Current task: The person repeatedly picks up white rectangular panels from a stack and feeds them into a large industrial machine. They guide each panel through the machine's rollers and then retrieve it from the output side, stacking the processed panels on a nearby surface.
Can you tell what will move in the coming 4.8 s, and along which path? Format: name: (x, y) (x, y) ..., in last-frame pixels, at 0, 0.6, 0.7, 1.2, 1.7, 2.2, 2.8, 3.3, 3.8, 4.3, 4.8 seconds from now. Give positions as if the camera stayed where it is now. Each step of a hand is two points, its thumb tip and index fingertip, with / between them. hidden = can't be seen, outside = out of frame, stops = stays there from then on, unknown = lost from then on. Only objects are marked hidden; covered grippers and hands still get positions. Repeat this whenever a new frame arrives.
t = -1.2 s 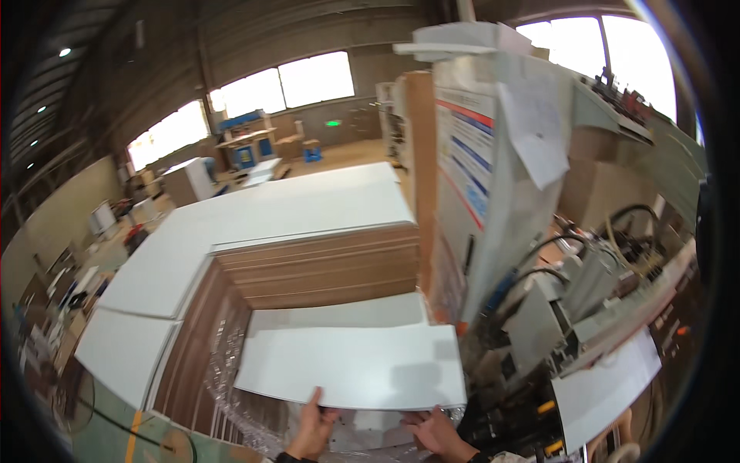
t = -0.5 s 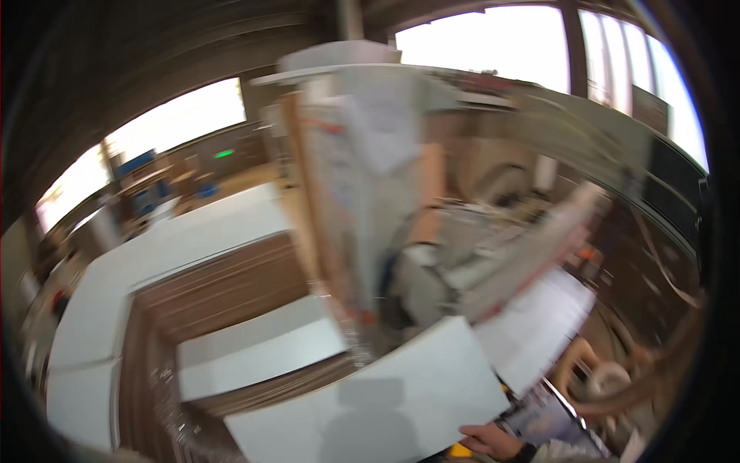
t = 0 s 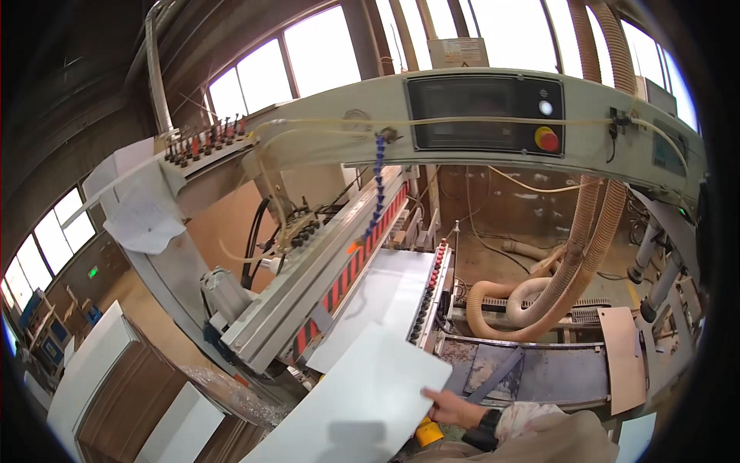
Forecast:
white rectangular panel: (347, 411) (364, 322) (364, 320) (369, 317) (381, 325) (383, 319) (380, 307) (380, 307) (380, 307) hidden hidden
white rectangular panel: (183, 428) (183, 428) (183, 428) (183, 428) (183, 428) (178, 448) (188, 454) (291, 462) (366, 370) (368, 320) (379, 318)
left hand: outside (343, 403)/(345, 406) (344, 398)/(348, 402) (327, 380)/(331, 380) (335, 380)/(340, 379) (229, 425)/(229, 417) (248, 459)/(250, 451) outside (298, 445)/(290, 446) (332, 391)/(314, 387) (346, 374)/(335, 369)
right hand: (423, 391)/(416, 388) (395, 316)/(419, 309) (391, 311)/(415, 304) (411, 303)/(419, 299) (423, 298)/(428, 292) (413, 294)/(419, 281) (281, 427)/(275, 430) (352, 422)/(343, 422) (463, 314)/(440, 316) (400, 307)/(424, 298) (429, 286)/(438, 278)

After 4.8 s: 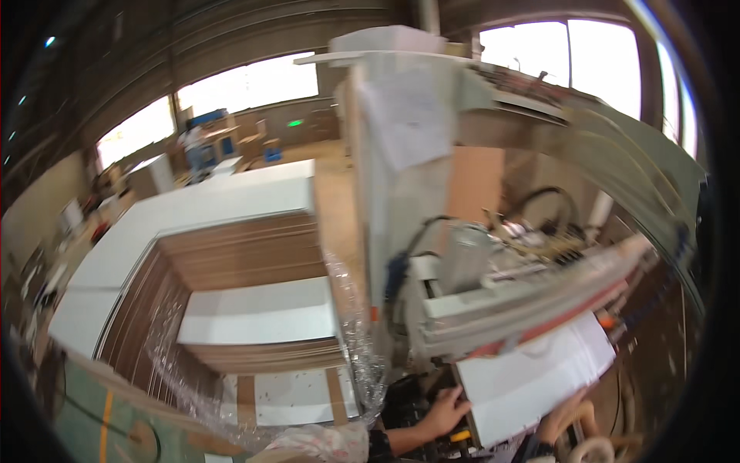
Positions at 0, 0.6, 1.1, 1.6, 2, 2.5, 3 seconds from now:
white rectangular panel: (534, 379) (521, 372) (531, 377) (541, 377) (548, 382) (568, 381) (591, 389)
left hand: (468, 402)/(463, 388) (477, 435)/(472, 393) (472, 437)/(471, 401) (474, 435)/(468, 401) (473, 433)/(466, 401) (455, 434)/(453, 412) (538, 407)/(538, 385)
right hand: (583, 387)/(592, 386) (549, 386)/(565, 382) (565, 398)/(577, 393) (556, 397)/(571, 395) (554, 398)/(570, 394) (541, 393)/(561, 394) (527, 446)/(521, 440)

